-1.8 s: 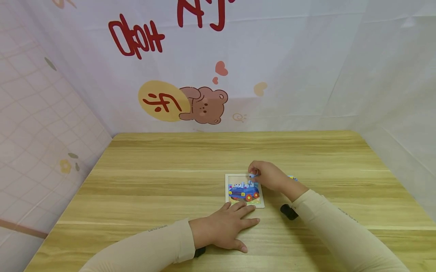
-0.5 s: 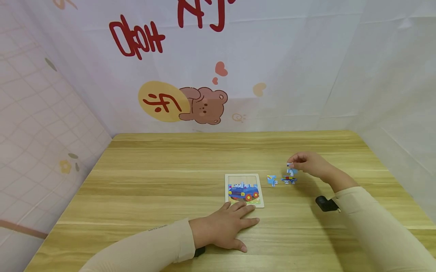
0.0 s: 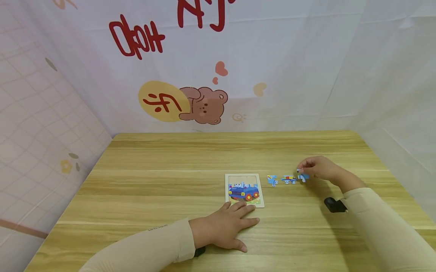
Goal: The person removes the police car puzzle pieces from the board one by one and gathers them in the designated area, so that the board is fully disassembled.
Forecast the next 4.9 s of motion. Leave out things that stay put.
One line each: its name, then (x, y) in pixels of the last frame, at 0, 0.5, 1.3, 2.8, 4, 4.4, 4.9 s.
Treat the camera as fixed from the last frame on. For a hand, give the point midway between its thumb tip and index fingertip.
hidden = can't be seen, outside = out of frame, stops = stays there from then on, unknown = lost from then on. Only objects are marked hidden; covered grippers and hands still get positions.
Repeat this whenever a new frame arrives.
right hand: (300, 172) (303, 175) (305, 177) (301, 173) (251, 177) (241, 181) (234, 186)

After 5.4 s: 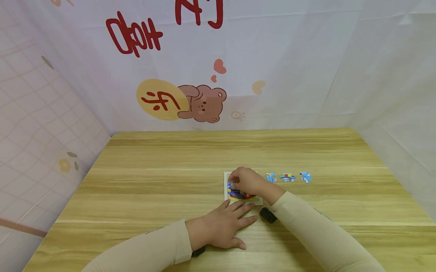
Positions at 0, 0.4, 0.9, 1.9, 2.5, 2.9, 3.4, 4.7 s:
blue puzzle piece with yellow headlight: (231, 187) (231, 188) (232, 187) (249, 176) (269, 183) (274, 190) (275, 192) (275, 193)
right hand: (230, 186) (230, 187) (231, 186) (248, 175) (269, 182) (273, 190) stops

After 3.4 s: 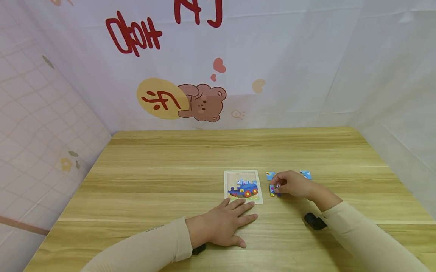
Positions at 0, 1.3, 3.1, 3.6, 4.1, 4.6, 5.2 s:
blue puzzle piece with car eye: (242, 187) (242, 187) (241, 186) (241, 185) (244, 180) (266, 177) (287, 180)
right hand: (274, 191) (273, 192) (241, 185) (241, 183) (244, 178) (264, 173) (286, 176)

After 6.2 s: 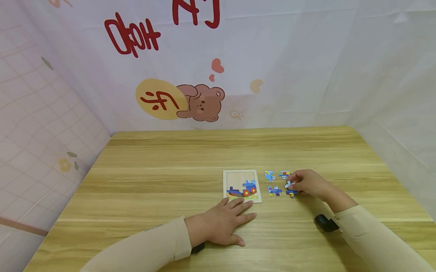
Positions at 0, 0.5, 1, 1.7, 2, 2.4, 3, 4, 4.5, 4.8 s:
right hand: (289, 188) (289, 188) (290, 189) (290, 189) (290, 189) (282, 180) (257, 179) (247, 187) (249, 184) (247, 183)

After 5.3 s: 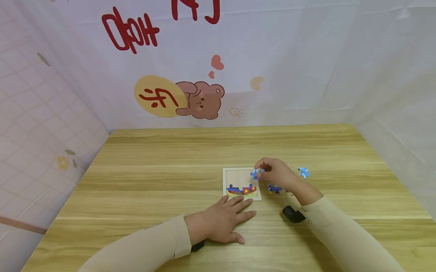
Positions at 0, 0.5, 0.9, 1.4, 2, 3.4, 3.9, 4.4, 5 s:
blue puzzle piece with car side: (257, 174) (281, 172) (296, 176) (305, 184) (309, 187) stops
right hand: (257, 174) (280, 171) (294, 175) (305, 184) (309, 188) (309, 188) (293, 174) (263, 175) (240, 183)

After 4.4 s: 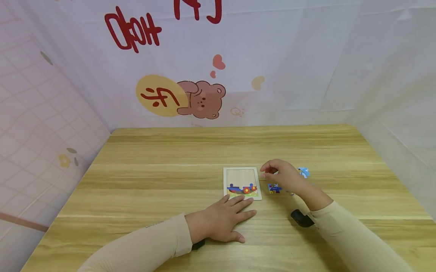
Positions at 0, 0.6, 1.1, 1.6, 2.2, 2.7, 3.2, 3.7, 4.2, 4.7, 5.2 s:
yellow and blue corner puzzle piece: (232, 191) (232, 191) (232, 191) (232, 190) (232, 190) (232, 188) (235, 185) (251, 185) (266, 195) (275, 205) (277, 208)
right hand: (263, 175) (241, 183) (233, 186) (232, 188) (233, 187) (233, 185) (236, 182) (252, 182) (265, 192) (274, 201) (277, 205)

